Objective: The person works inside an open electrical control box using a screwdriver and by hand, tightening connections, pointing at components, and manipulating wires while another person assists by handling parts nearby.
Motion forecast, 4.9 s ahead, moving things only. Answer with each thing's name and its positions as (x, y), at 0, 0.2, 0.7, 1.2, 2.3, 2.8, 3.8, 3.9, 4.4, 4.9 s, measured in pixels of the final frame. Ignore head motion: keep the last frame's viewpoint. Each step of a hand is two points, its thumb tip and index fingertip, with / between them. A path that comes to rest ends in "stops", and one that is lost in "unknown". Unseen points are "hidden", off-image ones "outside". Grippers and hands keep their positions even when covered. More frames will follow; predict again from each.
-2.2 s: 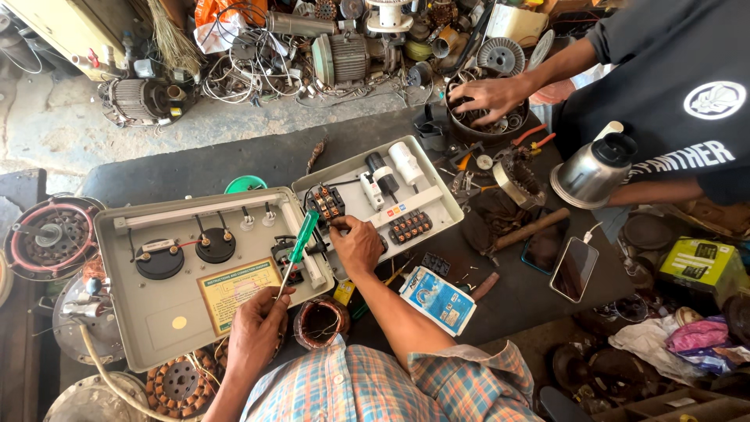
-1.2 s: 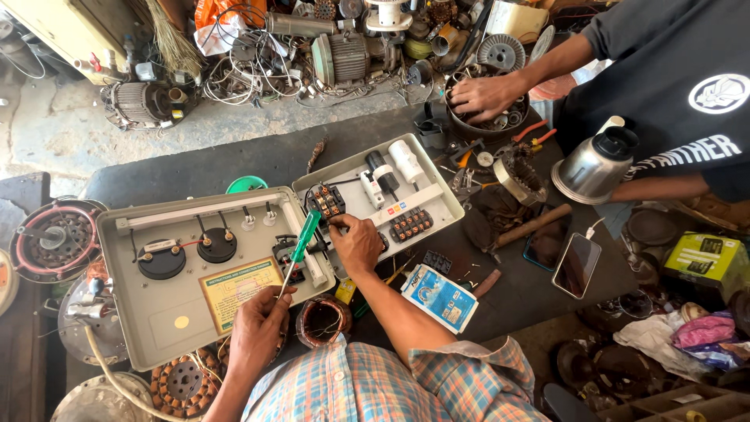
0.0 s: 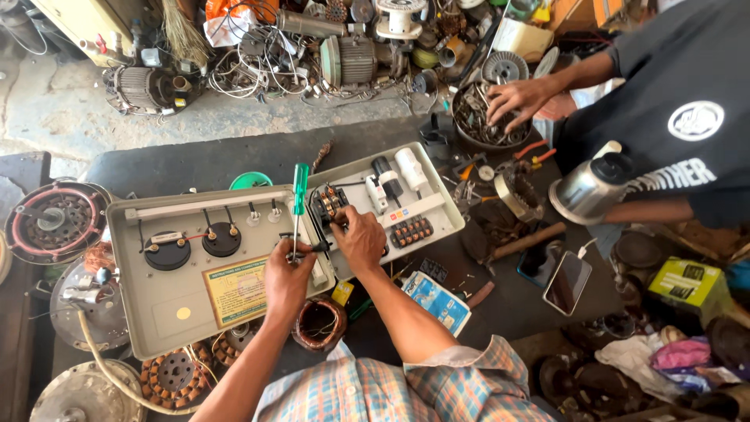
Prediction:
green-handled screwdriver: (298, 209) (301, 195) (324, 180) (333, 191) (368, 144) (362, 158) (341, 164) (339, 166) (349, 172) (348, 170)
left hand: (314, 257)/(306, 254) (320, 240)/(307, 234) (330, 224)/(318, 217) (340, 231)/(321, 220) (344, 231)/(323, 223) stops
right hand: (331, 225)/(340, 216) (332, 227)/(341, 218) (339, 225)/(347, 211) (348, 200)/(355, 201) (375, 130)/(371, 97) (364, 148)/(358, 116) (327, 155)/(308, 129) (337, 156)/(316, 128) (340, 164)/(325, 131) (352, 162)/(329, 129)

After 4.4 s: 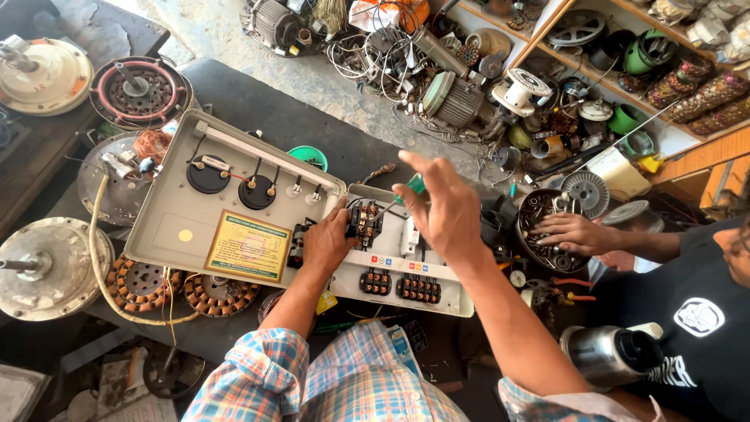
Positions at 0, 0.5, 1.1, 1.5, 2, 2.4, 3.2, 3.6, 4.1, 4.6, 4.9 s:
right hand: (393, 187)/(400, 151) (406, 194)/(405, 154) (398, 186)/(404, 148) (389, 183)/(395, 154) (399, 199)/(397, 159) (390, 182)/(399, 151) (407, 181)/(416, 156) (394, 182)/(403, 160) (400, 200)/(402, 155) (391, 194)/(389, 156) (394, 205)/(388, 160)

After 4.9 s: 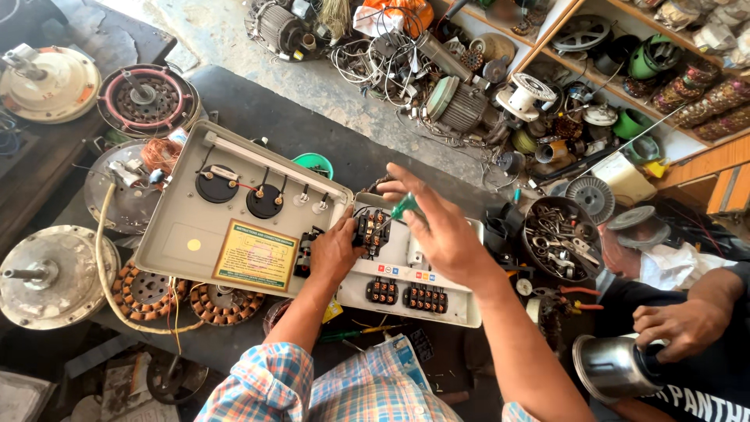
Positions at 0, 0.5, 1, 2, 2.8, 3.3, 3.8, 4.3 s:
green-handled screwdriver: (395, 215) (396, 214) (399, 215) (391, 224) (383, 220) (383, 222) (368, 215) (359, 216)
grey hinged electrical control box: (326, 238) (326, 238) (326, 238) (323, 236) (306, 235) stops
right hand: (401, 217)/(396, 173) (403, 209)/(399, 168) (395, 204)/(388, 167) (409, 216)/(421, 213) (394, 221)/(408, 210) (396, 223)/(410, 213) (388, 211)/(400, 209) (383, 211)/(385, 205)

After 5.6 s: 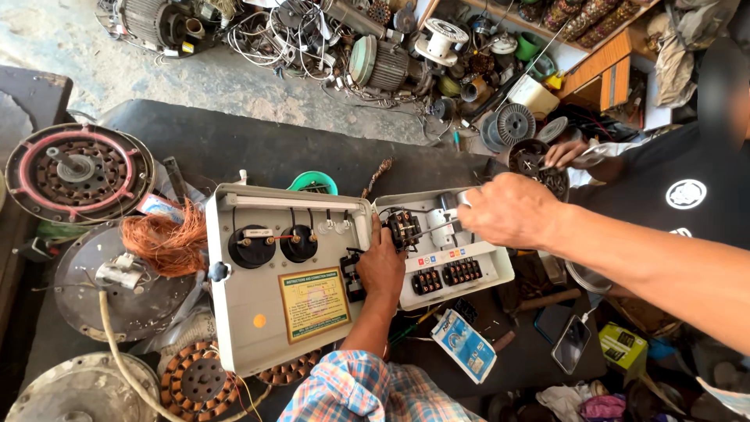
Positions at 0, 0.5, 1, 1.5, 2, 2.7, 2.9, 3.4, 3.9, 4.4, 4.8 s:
green-handled screwdriver: (454, 222) (472, 226) (456, 222) (457, 215) (503, 251) (491, 260) (488, 260) (490, 258) (489, 255) (484, 243) (465, 234)
left hand: (406, 253)/(387, 241) (405, 252)/(385, 238) (406, 251)/(386, 238) (406, 254)/(385, 240) (390, 249)/(388, 239) stops
right hand: (476, 218)/(484, 213) (484, 222)/(483, 208) (477, 218)/(490, 211) (467, 217)/(494, 202) (509, 258)/(522, 240) (497, 270)/(510, 255) (493, 268)/(503, 253) (495, 268)/(505, 252) (495, 265)/(507, 249) (494, 248)/(501, 232) (475, 239)/(490, 225)

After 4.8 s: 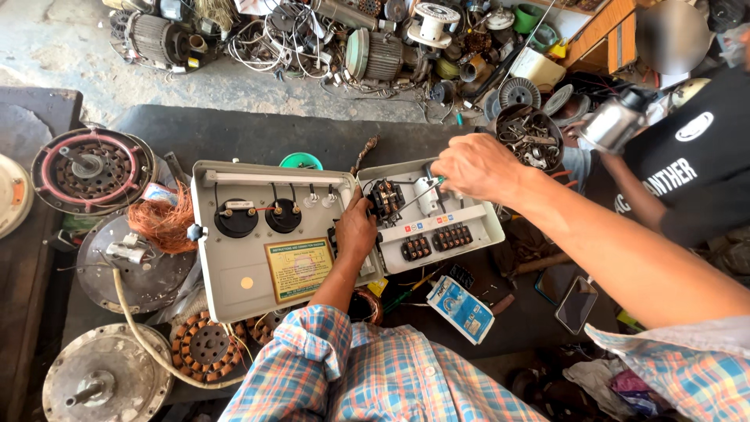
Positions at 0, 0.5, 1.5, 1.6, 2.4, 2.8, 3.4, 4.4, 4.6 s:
green-handled screwdriver: (430, 188) (415, 186) (398, 188) (400, 189) (415, 196) (423, 200) (548, 326) hidden hidden
grey hinged electrical control box: (348, 223) (346, 223) (347, 222) (348, 223) (347, 221) (342, 226) (367, 231) stops
left hand: (372, 217)/(369, 208) (369, 217)/(368, 208) (369, 216)/(369, 208) (369, 216)/(368, 208) (369, 216)/(367, 207) (367, 221)/(365, 209) (414, 311)/(411, 294) (418, 253)/(379, 227) (421, 250)/(372, 224)
right hand: (441, 192)/(453, 176) (423, 183)/(431, 167) (418, 175)/(425, 174) (410, 176)/(419, 177) (417, 179)/(423, 179) (448, 189)/(454, 192) (560, 339)/(554, 326) (414, 304)/(399, 299) (422, 306)/(404, 301)

